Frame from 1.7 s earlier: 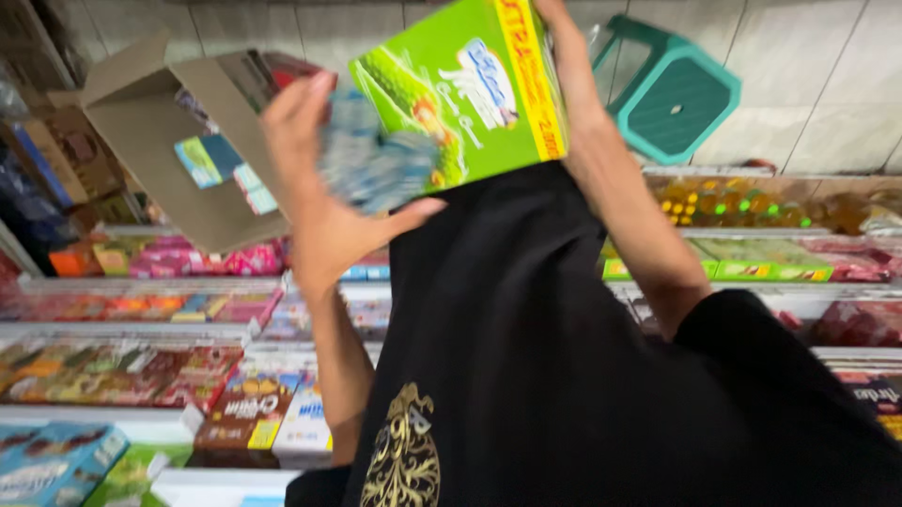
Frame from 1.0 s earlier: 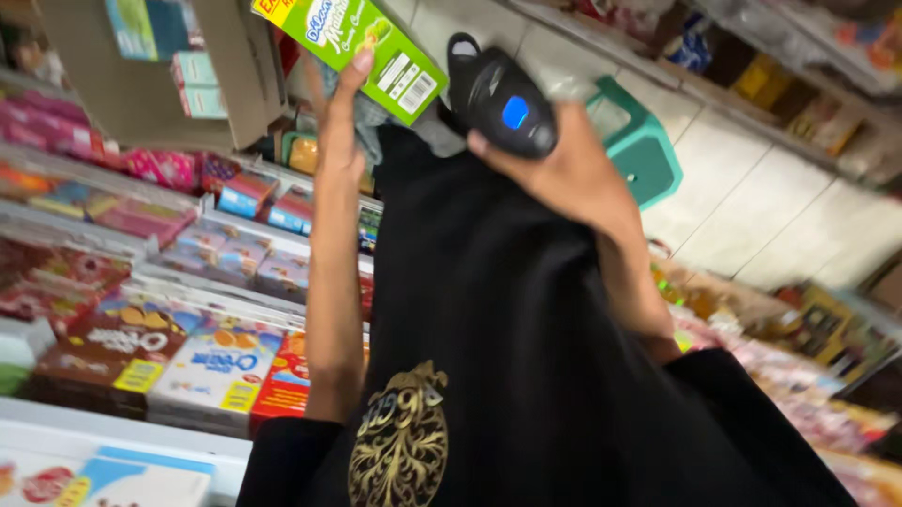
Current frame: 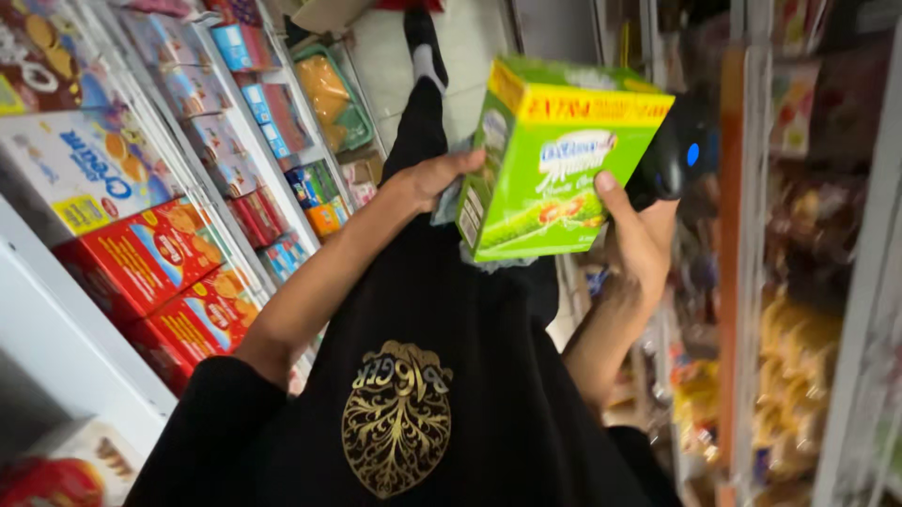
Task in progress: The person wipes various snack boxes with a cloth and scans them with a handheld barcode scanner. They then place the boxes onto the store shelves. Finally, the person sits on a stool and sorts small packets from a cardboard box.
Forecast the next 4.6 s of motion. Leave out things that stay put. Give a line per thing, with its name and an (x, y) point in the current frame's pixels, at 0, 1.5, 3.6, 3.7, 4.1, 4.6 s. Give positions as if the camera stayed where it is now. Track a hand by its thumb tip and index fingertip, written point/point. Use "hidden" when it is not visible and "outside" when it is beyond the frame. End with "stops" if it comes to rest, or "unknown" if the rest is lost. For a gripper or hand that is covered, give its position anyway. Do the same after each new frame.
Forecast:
green snack box with yellow EXTRA stripe: (557, 158) outside hidden outside outside outside
blue-grey checked cloth: (462, 218) outside outside outside outside outside
black handheld barcode scanner: (674, 148) outside hidden outside outside outside
left hand: (477, 151)/(511, 166) outside outside outside outside outside
right hand: (600, 179)/(640, 130) outside unknown

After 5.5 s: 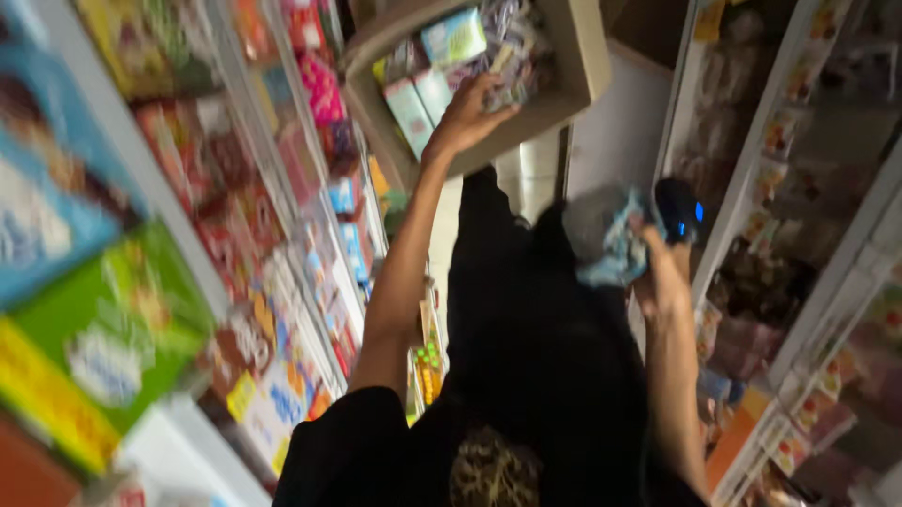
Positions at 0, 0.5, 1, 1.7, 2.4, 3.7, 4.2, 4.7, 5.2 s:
blue and green Dilan waffle box: (451, 37) (468, 42) (564, 62) (715, 338) outside outside outside outside (714, 456)
blue-grey checked cloth: (609, 235) (585, 247) (653, 244) (721, 403) outside outside outside outside (692, 499)
black handheld barcode scanner: (678, 211) (642, 232) (723, 247) (758, 442) outside outside outside outside (641, 505)
left hand: (520, 109)/(503, 74) (477, 63)/(475, 7) (546, 105)/(543, 44) (660, 351)/(692, 311) outside/(681, 490) outside outside outside/(705, 505) (707, 446)/(711, 401)
right hand: (634, 224)/(645, 204) (605, 239)/(617, 226) (681, 246)/(704, 225) (728, 415)/(743, 412) outside outside outside outside (610, 497)/outside

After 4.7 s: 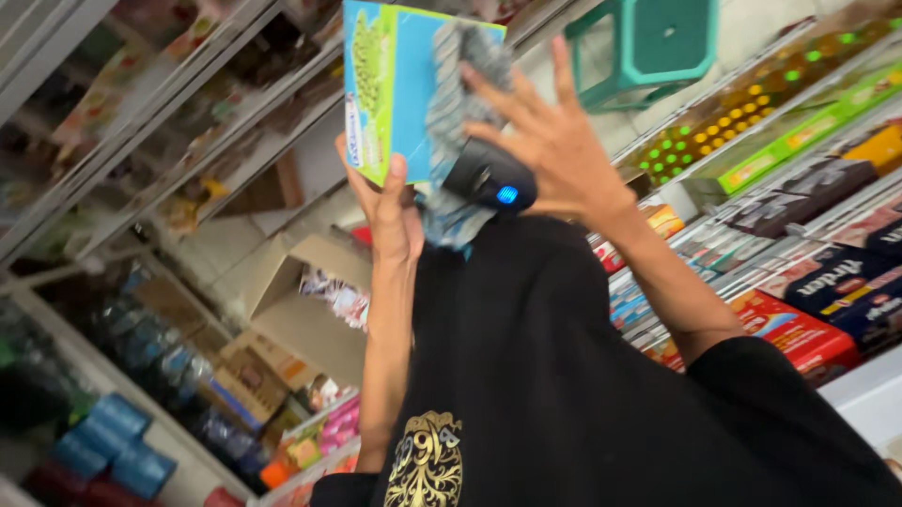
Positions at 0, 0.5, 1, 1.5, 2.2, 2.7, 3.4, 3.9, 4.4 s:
blue and green Dilan waffle box: (406, 92) (306, 192) (263, 258) (314, 258) (528, 112) (532, 78) (546, 46) (551, 42) (562, 80)
blue-grey checked cloth: (462, 120) (326, 224) (332, 246) (409, 231) (649, 117) (623, 117) (646, 83) outside (664, 96)
black handheld barcode scanner: (490, 177) (362, 267) (361, 208) (405, 151) (603, 28) outside outside outside outside
left hand: (401, 160)/(364, 125) (283, 244)/(275, 227) (272, 312)/(241, 266) (316, 318)/(270, 259) (524, 165)/(462, 83) (545, 112)/(482, 38) (575, 94)/(503, 14) (580, 94)/(501, 23) (577, 144)/(537, 55)
right hand: (474, 203)/(464, 125) (381, 290)/(333, 238) (344, 251)/(347, 210) (381, 202)/(384, 162) (610, 51)/(560, 69) (578, 50)/(587, 34) outside (611, 24)/outside (623, 0)/(579, 40)

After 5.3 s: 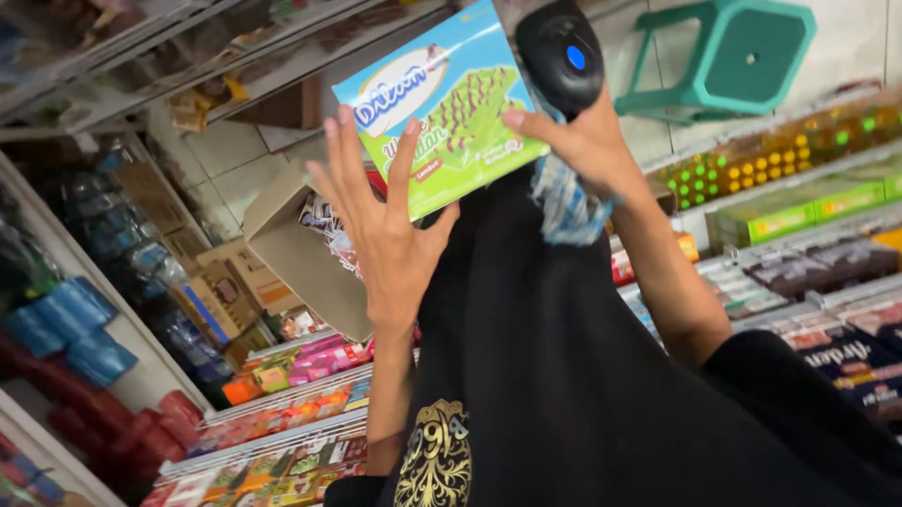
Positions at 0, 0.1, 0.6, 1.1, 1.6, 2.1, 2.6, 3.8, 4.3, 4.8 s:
blue and green Dilan waffle box: (440, 110) (417, 127) (390, 209) (349, 199) (390, 164) (344, 180) (341, 180) (779, 69) (884, 10) (649, 77)
blue-grey checked cloth: (568, 197) (549, 217) (464, 250) (329, 110) (463, 179) (419, 126) (443, 198) (894, 116) outside (766, 194)
black handheld barcode scanner: (561, 56) (547, 77) (448, 175) (366, 194) (421, 28) outside (335, 65) outside outside (773, 98)
left hand: (457, 205)/(415, 123) (436, 212)/(391, 138) (404, 249)/(360, 201) (367, 240)/(309, 182) (411, 238)/(343, 138) (289, 240)/(313, 187) (315, 214)/(311, 176) outside/(820, 25) outside (582, 52)/(646, 55)
right hand: (508, 121)/(534, 48) (489, 144)/(516, 73) (402, 205)/(430, 151) (368, 193)/(357, 154) (355, 71)/(383, 16) (375, 61)/(370, 10) (394, 204)/(321, 74) outside outside (760, 126)/(797, 57)

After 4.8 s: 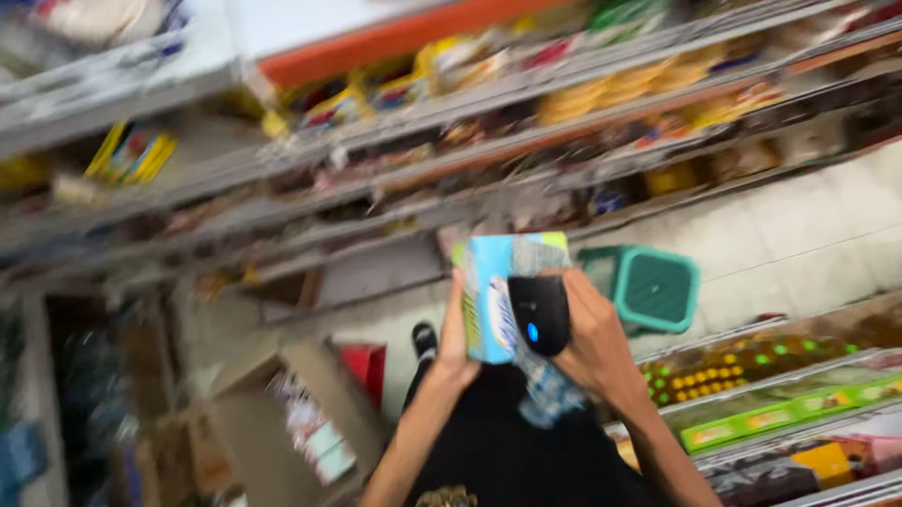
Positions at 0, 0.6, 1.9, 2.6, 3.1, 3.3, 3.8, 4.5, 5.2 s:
blue and green Dilan waffle box: (500, 296) (348, 359) (334, 326) (310, 331) (423, 328) (467, 298) (395, 314) outside outside
blue-grey checked cloth: (547, 373) (397, 407) (411, 474) (433, 444) (474, 386) (509, 369) (471, 329) outside (271, 472)
black handheld barcode scanner: (540, 314) (411, 300) (420, 396) (431, 353) (486, 284) (518, 246) (401, 260) (211, 504) outside
left hand: (456, 278)/(500, 283) (300, 351)/(304, 331) (306, 365)/(319, 297) (277, 392)/(289, 296) (358, 310)/(396, 315) (397, 296)/(416, 285) (364, 380)/(354, 369) outside outside
right hand: (540, 330)/(543, 293) (369, 376)/(403, 301) (388, 426)/(413, 406) (402, 396)/(412, 348) (452, 340)/(470, 283) (492, 310)/(494, 256) (409, 317)/(391, 261) outside outside

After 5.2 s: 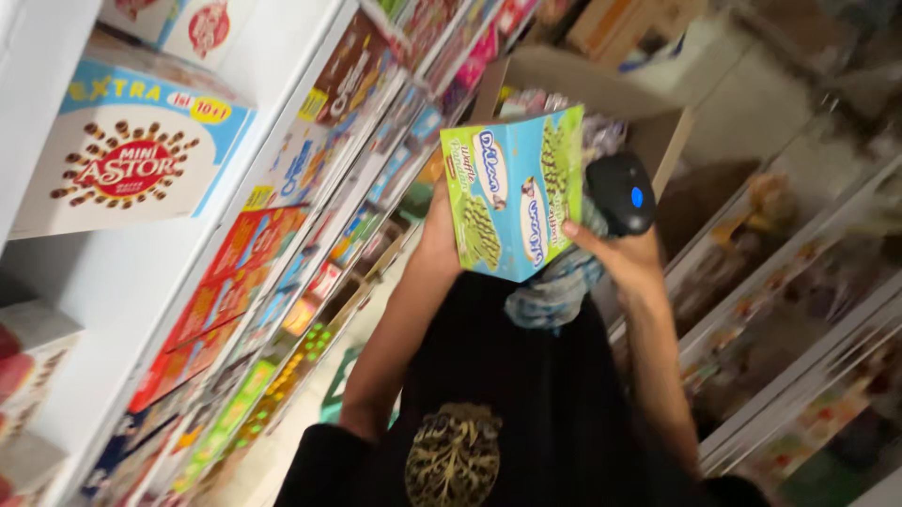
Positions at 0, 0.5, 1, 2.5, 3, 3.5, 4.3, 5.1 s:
blue and green Dilan waffle box: (513, 194) (685, 89) outside outside outside outside hidden hidden
blue-grey checked cloth: (557, 289) (609, 165) outside outside outside outside (622, 164) (587, 100)
black handheld barcode scanner: (622, 193) (741, 116) outside outside outside outside (700, 162) (771, 170)
left hand: (460, 152)/(495, 139) (749, 216)/(819, 59) unknown
right hand: (566, 231)/(594, 175) (669, 131)/(695, 79) outside outside outside outside (682, 148)/(662, 148) (746, 158)/(724, 174)

